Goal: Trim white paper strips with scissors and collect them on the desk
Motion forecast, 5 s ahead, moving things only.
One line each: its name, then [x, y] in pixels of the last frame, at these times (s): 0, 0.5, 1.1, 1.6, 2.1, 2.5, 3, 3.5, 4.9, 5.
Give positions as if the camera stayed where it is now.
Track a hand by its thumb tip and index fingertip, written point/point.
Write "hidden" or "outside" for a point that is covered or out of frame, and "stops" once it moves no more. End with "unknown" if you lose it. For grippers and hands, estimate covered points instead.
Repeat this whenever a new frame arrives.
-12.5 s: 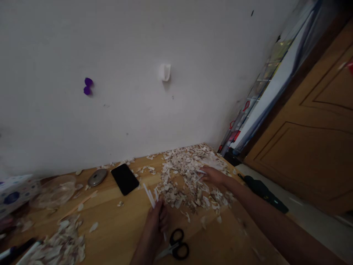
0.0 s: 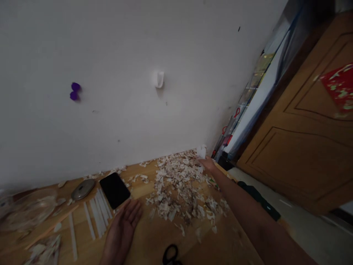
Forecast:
second bunch of white paper strips: [200, 162] [199, 162] [201, 161] [153, 201] [144, 202] [146, 205] [150, 202] [146, 208] [141, 213] [152, 221]
left hand: [126, 208]/[130, 200] [126, 208]/[129, 201] [126, 208]/[129, 201] [146, 216]/[150, 205] [152, 218]/[149, 221] [156, 221]/[153, 235] [153, 219]/[152, 231] [152, 218]/[153, 224] [148, 219]/[147, 213] [153, 224]/[154, 218]

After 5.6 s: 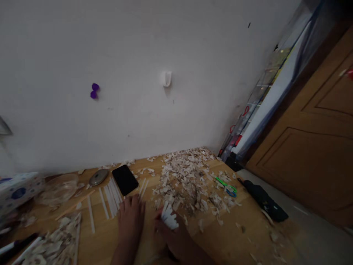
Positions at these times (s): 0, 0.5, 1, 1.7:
second bunch of white paper strips: [168, 217] [163, 201] [158, 204] [163, 198]
left hand: [141, 202]/[141, 197] [139, 210]/[143, 207] [141, 211]/[142, 208] [149, 202]/[149, 202]
right hand: [156, 218]/[156, 217] [152, 210]/[155, 216] [150, 215]/[154, 217] [152, 204]/[151, 200]

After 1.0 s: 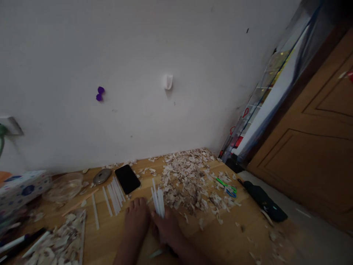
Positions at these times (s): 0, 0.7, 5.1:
second bunch of white paper strips: [159, 202] [163, 197] hidden
left hand: [143, 209]/[144, 206] [150, 200]/[151, 200] [192, 161]/[193, 158]
right hand: [152, 212]/[155, 215] [153, 202]/[152, 198] unknown

